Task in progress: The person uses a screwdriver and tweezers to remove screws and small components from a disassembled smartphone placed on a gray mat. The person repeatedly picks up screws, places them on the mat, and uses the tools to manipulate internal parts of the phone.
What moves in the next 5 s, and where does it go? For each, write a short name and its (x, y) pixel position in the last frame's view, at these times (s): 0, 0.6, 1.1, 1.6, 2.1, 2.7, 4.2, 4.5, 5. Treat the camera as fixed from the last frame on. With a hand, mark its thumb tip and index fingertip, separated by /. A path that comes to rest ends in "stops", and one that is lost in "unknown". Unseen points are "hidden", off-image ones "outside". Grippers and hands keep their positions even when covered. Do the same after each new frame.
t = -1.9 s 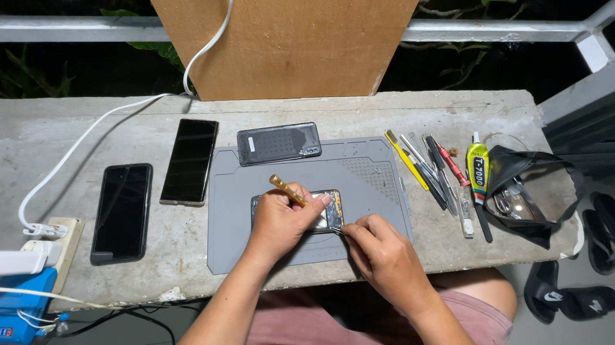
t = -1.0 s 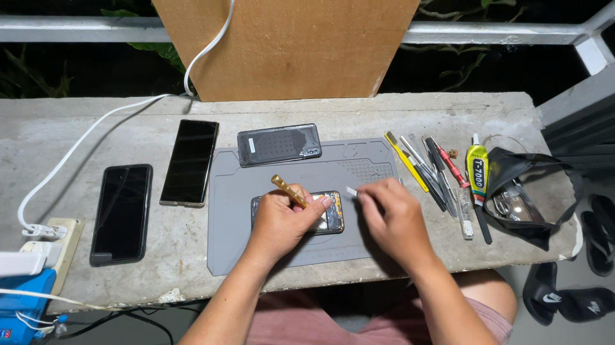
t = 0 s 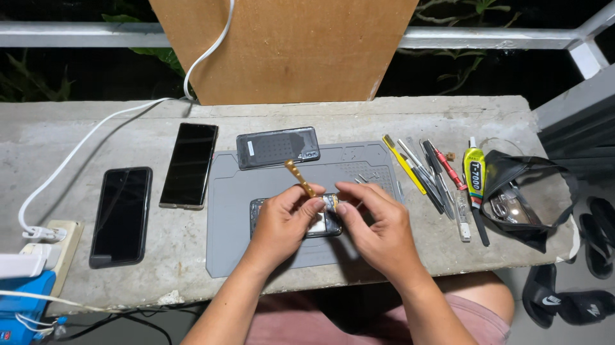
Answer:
gold precision screwdriver: (302, 180) (333, 190) (336, 193) (342, 211) (340, 212) hidden (338, 209) (338, 204) (342, 199)
opened smartphone with exposed internals: (296, 218) (296, 218) (296, 218) (296, 218) (296, 218) (296, 218) (296, 218) (299, 217) (307, 210)
left hand: (318, 198)/(319, 190) (329, 209)/(335, 208) (328, 211)/(334, 211) (334, 219)/(335, 221) (322, 224)/(336, 216) (326, 224)/(335, 221) (326, 225)/(324, 220) (333, 221)/(337, 218) (339, 213)/(350, 200)
right hand: (341, 201)/(334, 187) (330, 198)/(328, 193) (331, 200)/(331, 198) (336, 216)/(327, 215) (329, 214)/(331, 194) (339, 216)/(333, 198) (338, 216)/(337, 196) (335, 210)/(338, 185) (344, 204)/(339, 176)

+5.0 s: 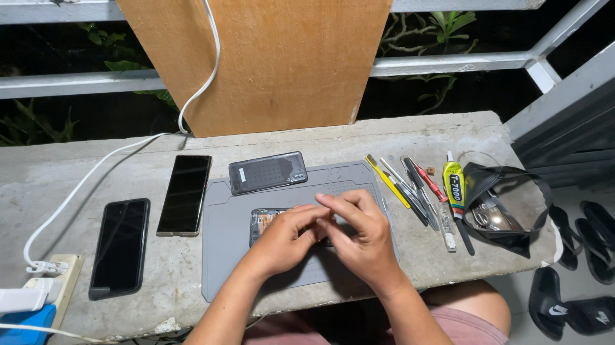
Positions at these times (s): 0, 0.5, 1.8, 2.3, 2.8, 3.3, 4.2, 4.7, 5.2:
gold precision screwdriver: (327, 215) (330, 209) (280, 219) stops
silver metal tweezers: hidden hidden (340, 234) (333, 229) (330, 228) (328, 226) (325, 224) (335, 208) (350, 195)
left hand: (325, 229)/(335, 217) (326, 225)/(326, 233) (319, 211)/(304, 230) (317, 210)/(299, 233) (317, 210)/(299, 233) (318, 211)/(300, 233) (320, 212)/(299, 232) stops
right hand: (327, 220)/(319, 194) (331, 215)/(325, 188) (339, 235)/(338, 227) (336, 231)/(337, 226) (335, 230)/(333, 224) (336, 229)/(334, 225) (336, 229)/(333, 223) (342, 212)/(337, 210) (355, 203)/(354, 196)

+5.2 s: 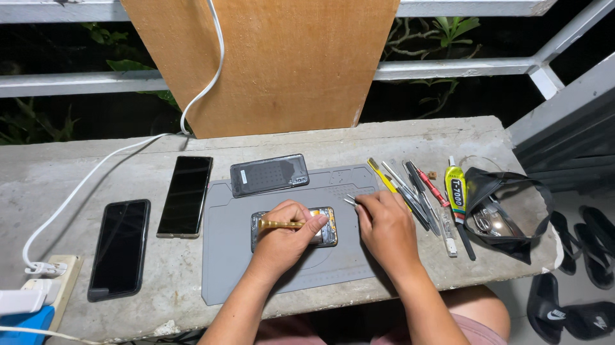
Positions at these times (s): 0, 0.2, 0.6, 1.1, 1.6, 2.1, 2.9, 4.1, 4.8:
gold precision screwdriver: (283, 224) (289, 224) (302, 204) (347, 204) (348, 209) (342, 214) (344, 217) (344, 215) (313, 212)
silver metal tweezers: (356, 202) (370, 214) (370, 214) hidden hidden hidden hidden hidden (362, 208)
left hand: (325, 215)/(298, 235) (326, 217)/(303, 232) (319, 217)/(316, 232) (318, 220)/(340, 215) (318, 223)/(341, 216) (326, 228)/(334, 221) (342, 231)/(340, 225) (343, 229)/(345, 225) (337, 224)/(327, 223)
right hand: (357, 207)/(356, 200) (352, 215)/(347, 204) (304, 214)/(293, 187) (346, 207)/(349, 177) (346, 212)/(350, 186) (339, 217)/(338, 199) (343, 218)/(339, 199) (343, 222)/(335, 196) (361, 206)/(359, 188)

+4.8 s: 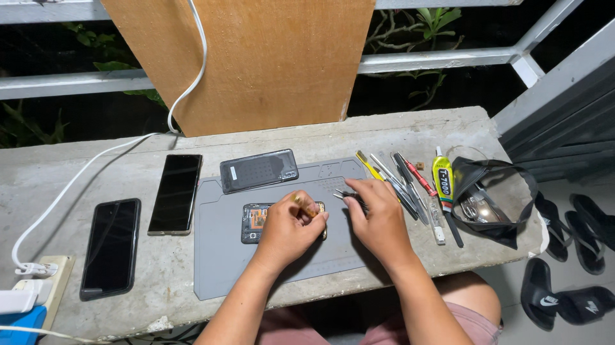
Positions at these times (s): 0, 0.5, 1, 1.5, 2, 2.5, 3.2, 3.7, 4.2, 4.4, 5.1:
gold precision screwdriver: (302, 205) (273, 204) (265, 201) (266, 201) (265, 201) (266, 201) (270, 203) (308, 211) (344, 210) (343, 211) (333, 211)
silver metal tweezers: (346, 196) (343, 207) (325, 220) (320, 220) (322, 215) (324, 211) (343, 188) (335, 188) stops
left hand: (326, 216)/(315, 215) (317, 197)/(298, 215) (303, 191)/(286, 210) (304, 193)/(288, 210) (304, 193)/(290, 211) (305, 193)/(289, 210) (311, 193)/(297, 206) (323, 223)/(316, 207) (307, 243)/(330, 198) (309, 240)/(328, 196) (301, 237)/(317, 196)
right hand: (348, 197)/(345, 179) (347, 210)/(341, 202) (339, 229)/(335, 220) (339, 226)/(332, 219) (340, 230)/(333, 222) (334, 217)/(330, 211) (350, 197)/(349, 188) (307, 219)/(301, 213) (341, 217)/(353, 180) (338, 220)/(348, 187) (331, 217)/(340, 187)

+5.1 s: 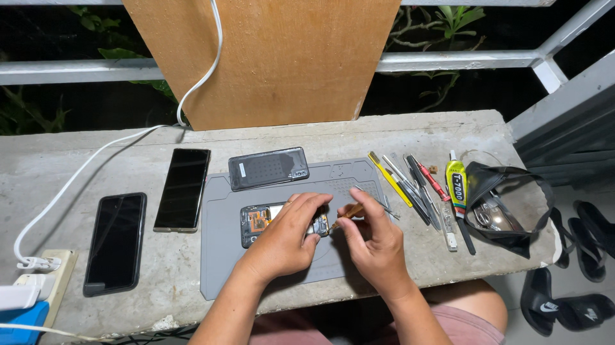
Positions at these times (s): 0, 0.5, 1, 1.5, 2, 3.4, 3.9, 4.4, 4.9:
gold precision screwdriver: (348, 215) (328, 215) hidden hidden hidden (314, 209) (282, 218) (268, 211) (267, 211)
silver metal tweezers: (381, 205) (381, 205) (381, 205) (381, 205) (381, 205) (370, 198) (355, 211) (337, 234) (334, 232)
left hand: (312, 239)/(331, 198) (313, 238)/(330, 211) (333, 227)/(334, 225) (330, 234)/(323, 226) (330, 236)/(335, 227) (336, 224)/(322, 221) (328, 206)/(302, 229) (308, 192)/(294, 225) (308, 193)/(296, 224)
right hand: (345, 221)/(356, 190) (334, 225)/(322, 208) (328, 223)/(331, 200) (340, 225)/(324, 200) (332, 224)/(322, 205) (362, 201)/(364, 173) (354, 211)/(351, 204) (343, 238)/(337, 230) (344, 236)/(346, 237)

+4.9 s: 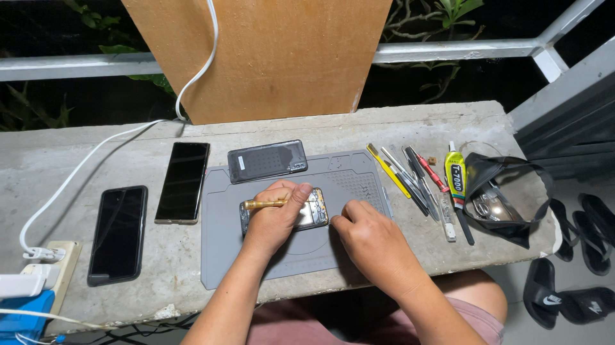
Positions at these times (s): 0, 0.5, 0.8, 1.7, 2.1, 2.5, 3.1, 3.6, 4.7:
gold precision screwdriver: (267, 204) (269, 203) (268, 203) (275, 204) (289, 201) (351, 189) (351, 185) (344, 190) (326, 198)
silver metal tweezers: (332, 223) (330, 221) (332, 220) (356, 183) (368, 195) stops
opened smartphone with exposed internals: (283, 213) (284, 212) (284, 212) (283, 214) (284, 215) (284, 213) (281, 234) stops
left hand: (307, 186)/(296, 217) (310, 187)/(293, 219) (309, 187)/(293, 218) (318, 191)/(293, 218) (325, 189)/(304, 219) (302, 241)/(297, 185) (295, 260)/(303, 204) (295, 258)/(300, 208) (306, 253)/(309, 204)
right hand: (344, 229)/(346, 230) (339, 231)/(331, 221) (342, 224)/(336, 217) (356, 194)/(354, 180) (318, 212)/(313, 176) (352, 202)/(354, 167) (332, 205)/(366, 159) (330, 208)/(355, 167) (327, 205)/(322, 183)

